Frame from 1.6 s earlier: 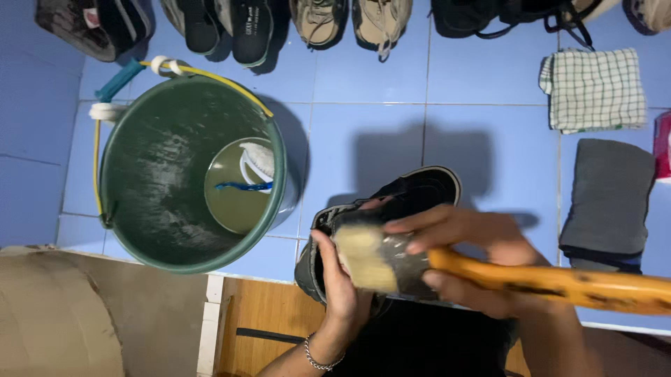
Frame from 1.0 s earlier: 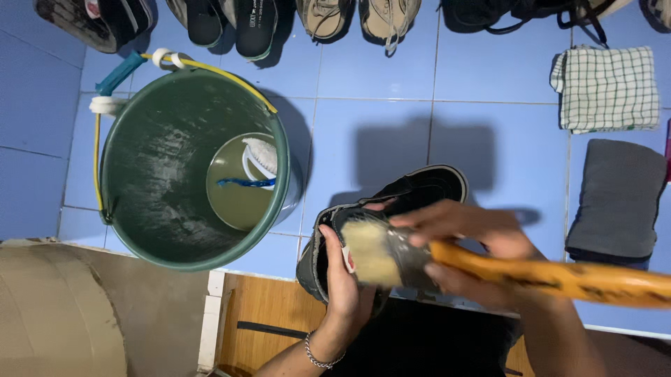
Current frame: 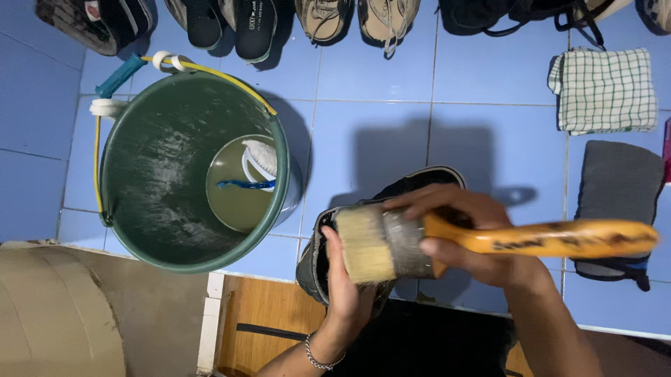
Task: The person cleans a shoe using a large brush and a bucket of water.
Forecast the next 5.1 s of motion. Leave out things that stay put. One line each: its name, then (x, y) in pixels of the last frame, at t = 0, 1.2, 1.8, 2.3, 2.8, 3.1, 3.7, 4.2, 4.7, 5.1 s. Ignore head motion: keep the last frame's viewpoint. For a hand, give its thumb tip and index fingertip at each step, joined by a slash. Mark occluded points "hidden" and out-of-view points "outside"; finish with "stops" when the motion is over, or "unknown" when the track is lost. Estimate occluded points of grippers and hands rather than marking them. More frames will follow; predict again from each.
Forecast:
large paintbrush with orange handle: (472, 241) (488, 268) (489, 286) (489, 281) (490, 280) (467, 273) (474, 253) (490, 278) (472, 261) (494, 270)
black high-top sneaker with white stripe: (380, 223) (379, 227) (379, 227) (374, 230) (368, 233) (370, 233) (373, 231) (377, 232) (382, 230) (383, 228)
left hand: (327, 236)/(372, 218) (330, 229)/(371, 211) (330, 225)/(369, 210) (333, 224)/(371, 216) (333, 223)/(370, 208) (335, 220)/(369, 208) (341, 217)/(379, 201) (335, 221)/(370, 209) (329, 224)/(372, 206) (335, 224)/(370, 206)
right hand: (426, 245)/(417, 218) (433, 260)/(425, 238) (443, 284)/(437, 259) (451, 276)/(444, 249) (459, 277)/(458, 250) (430, 268)/(429, 251) (431, 241)/(428, 225) (445, 267)/(441, 244) (429, 255)/(423, 237) (450, 263)/(446, 236)

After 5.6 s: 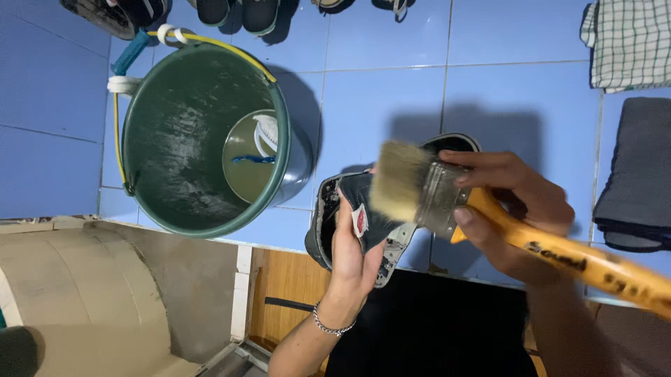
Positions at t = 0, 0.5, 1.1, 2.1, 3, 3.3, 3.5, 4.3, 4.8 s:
large paintbrush with orange handle: (503, 225) (510, 228) (531, 233) (516, 196) (481, 230) (500, 240) (476, 264) (525, 206) (547, 206)
left hand: (343, 196)/(379, 178) (339, 190)/(382, 167) (342, 188)/(384, 167) (358, 192)/(380, 191) (346, 200)/(369, 189) (341, 193)/(377, 174) (342, 193)/(380, 176) (342, 194)/(376, 171) (366, 199)/(380, 166)
right hand: (457, 211)/(457, 190) (462, 209)/(459, 188) (486, 215)/(490, 200) (478, 182)/(477, 168) (437, 219)/(432, 201) (455, 222)/(451, 209) (433, 255)/(425, 238) (482, 186)/(484, 170) (505, 198)/(505, 167)

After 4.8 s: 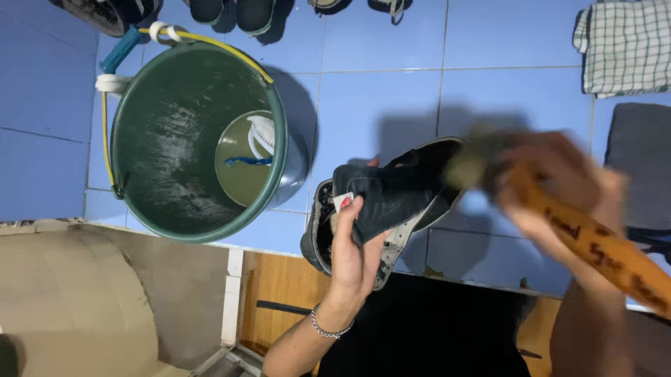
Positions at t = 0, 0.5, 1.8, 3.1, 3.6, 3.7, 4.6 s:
large paintbrush with orange handle: (540, 207) (529, 208) (521, 205) (591, 200) (539, 236) (517, 245) (524, 232)
left hand: (361, 203)/(374, 170) (354, 208)/(371, 173) (356, 211)/(381, 195) (369, 209)/(371, 190) (336, 203)/(374, 191) (333, 202)/(377, 187) (313, 209)/(377, 185)
right hand: (498, 200)/(498, 169) (506, 183)/(491, 163) (486, 190)/(482, 174) (562, 183)/(567, 172) (502, 220)/(501, 200) (468, 227)/(463, 214) (470, 211)/(478, 199)

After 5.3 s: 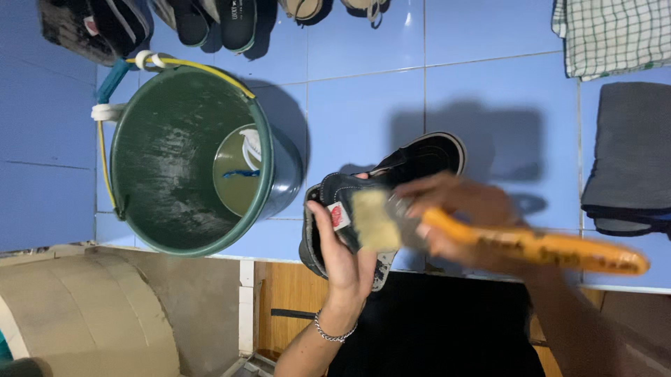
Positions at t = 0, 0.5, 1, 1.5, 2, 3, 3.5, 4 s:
large paintbrush with orange handle: (470, 236) (552, 166) (520, 177) (522, 177) (537, 175) (589, 219) (576, 171) (615, 162)
black high-top sneaker with white stripe: (380, 204) (379, 205) (376, 209) (374, 207) (391, 191) (396, 194) stops
left hand: (312, 208)/(362, 180) (347, 260)/(323, 202) (373, 306)/(344, 268) (317, 243)/(317, 262) (356, 245)/(352, 255) (205, 301)/(205, 287) (236, 266)/(217, 251) (268, 253)/(238, 249)
right hand: (426, 231)/(417, 220) (533, 152)/(562, 117) (498, 158)/(475, 166) (506, 152)/(481, 164) (538, 149)/(506, 153) (622, 246)/(586, 221) (565, 148)/(538, 140) (583, 135)/(577, 111)

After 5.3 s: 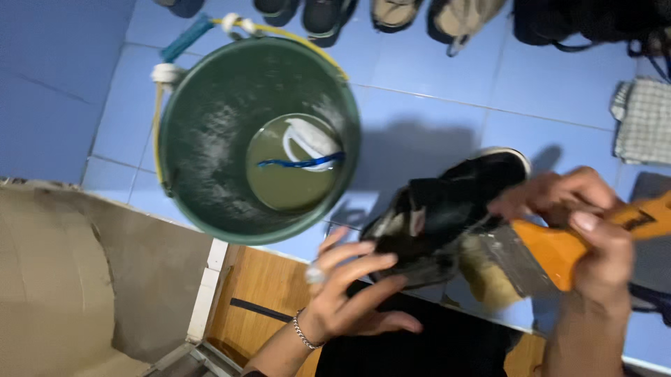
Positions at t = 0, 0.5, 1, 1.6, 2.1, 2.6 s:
large paintbrush with orange handle: (561, 249) (522, 241) (576, 295) (639, 183) (519, 248) (544, 376)
black high-top sneaker with white stripe: (440, 218) (448, 209) (437, 220) (434, 221) (432, 218) (423, 218)
left hand: (422, 334)/(401, 286) (429, 265)/(406, 272) (393, 249)/(387, 271) (381, 261)/(369, 288) (376, 256)/(364, 283) (372, 253)/(361, 279)
right hand: (569, 220)/(542, 210) (508, 228)/(479, 235) (571, 319)/(586, 290) (610, 201)/(634, 195) (498, 273)/(473, 252) outside/(498, 362)

